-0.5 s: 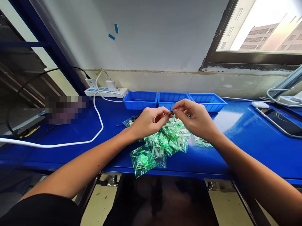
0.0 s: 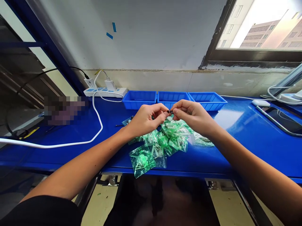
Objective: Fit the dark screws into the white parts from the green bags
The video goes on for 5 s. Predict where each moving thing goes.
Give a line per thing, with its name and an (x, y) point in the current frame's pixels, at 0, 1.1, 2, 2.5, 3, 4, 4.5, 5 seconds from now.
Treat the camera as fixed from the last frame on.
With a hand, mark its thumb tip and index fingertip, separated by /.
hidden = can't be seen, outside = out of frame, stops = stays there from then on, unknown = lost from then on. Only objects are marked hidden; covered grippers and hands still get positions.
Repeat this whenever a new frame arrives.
dark screw: (170, 112) (167, 112) (166, 116) (167, 117) (167, 117) (165, 115) (165, 116) (165, 112)
left hand: (167, 115)/(168, 118) (166, 113)/(166, 115) (166, 118)/(164, 123) (166, 118)/(164, 123) (164, 116)/(164, 119) (164, 118)/(162, 121) (163, 117)/(161, 117) (164, 113)/(162, 113)
right hand: (172, 111)/(172, 114) (172, 113)/(165, 116) (170, 118)/(164, 119) (170, 119)/(161, 117) (168, 119)/(168, 121) (170, 117)/(163, 117) (167, 117)/(164, 117) (167, 115)/(165, 116)

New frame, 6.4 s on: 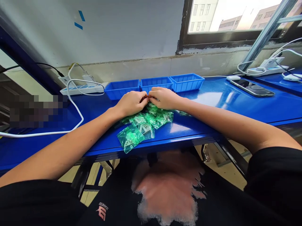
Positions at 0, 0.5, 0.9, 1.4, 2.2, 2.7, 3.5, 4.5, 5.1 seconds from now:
right hand: (151, 99)/(150, 101) (153, 100)/(151, 101) (158, 95)/(155, 93) (155, 104)/(151, 101) (153, 105)/(151, 104) (151, 104)/(151, 104) (150, 104)/(150, 104) (151, 103)/(150, 103) (185, 91)/(179, 93)

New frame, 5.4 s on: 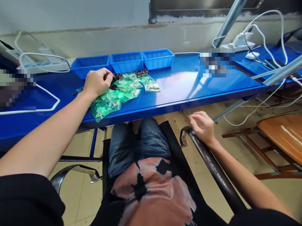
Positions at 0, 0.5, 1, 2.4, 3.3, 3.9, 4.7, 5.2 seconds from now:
dark screw: (116, 72) (114, 59) (109, 67) (113, 69) (130, 44) (131, 50) (131, 59) (120, 68)
left hand: (111, 75)/(112, 77) (110, 58)/(114, 68) (107, 63)/(112, 78) (115, 72)/(113, 73) (106, 70)/(113, 72) (104, 74)/(111, 67) unknown
right hand: (194, 114)/(190, 116) (123, 58)/(119, 52) (114, 69)/(109, 69) (112, 67)/(120, 75) (132, 43)/(132, 51) (131, 49)/(130, 53) (128, 59)/(127, 64) (121, 69)/(121, 75)

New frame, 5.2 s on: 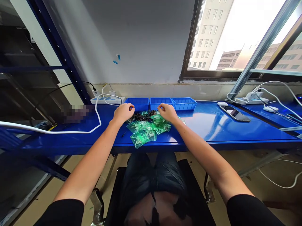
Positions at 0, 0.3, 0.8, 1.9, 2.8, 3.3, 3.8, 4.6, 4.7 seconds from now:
small dark fitting: hidden hidden (134, 111) (135, 108) (153, 104) (156, 106) (155, 110) stops
left hand: (133, 110)/(134, 110) (136, 116)/(136, 115) (134, 112)/(136, 113) (135, 109)/(136, 107) (155, 102)/(150, 107) (157, 106)/(154, 108) (156, 108)/(153, 109) stops

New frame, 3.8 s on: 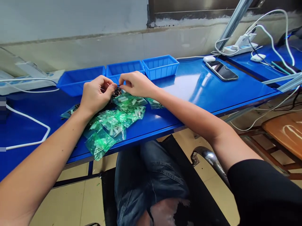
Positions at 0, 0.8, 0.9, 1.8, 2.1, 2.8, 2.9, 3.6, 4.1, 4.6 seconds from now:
left hand: (116, 84)/(113, 86) (116, 86)/(113, 89) (116, 86)/(113, 89) (115, 86)/(114, 90) (116, 86)/(114, 89) (116, 87)/(114, 90) stops

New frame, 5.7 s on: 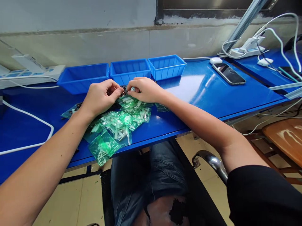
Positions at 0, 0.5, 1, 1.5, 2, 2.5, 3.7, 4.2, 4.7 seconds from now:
left hand: (122, 90)/(120, 93) (122, 90)/(119, 93) (122, 90)/(121, 93) (123, 91)/(123, 92) (124, 92)/(122, 92) (123, 92)/(122, 93) (123, 93)/(123, 94) (123, 92)/(124, 92) (123, 91)/(124, 88)

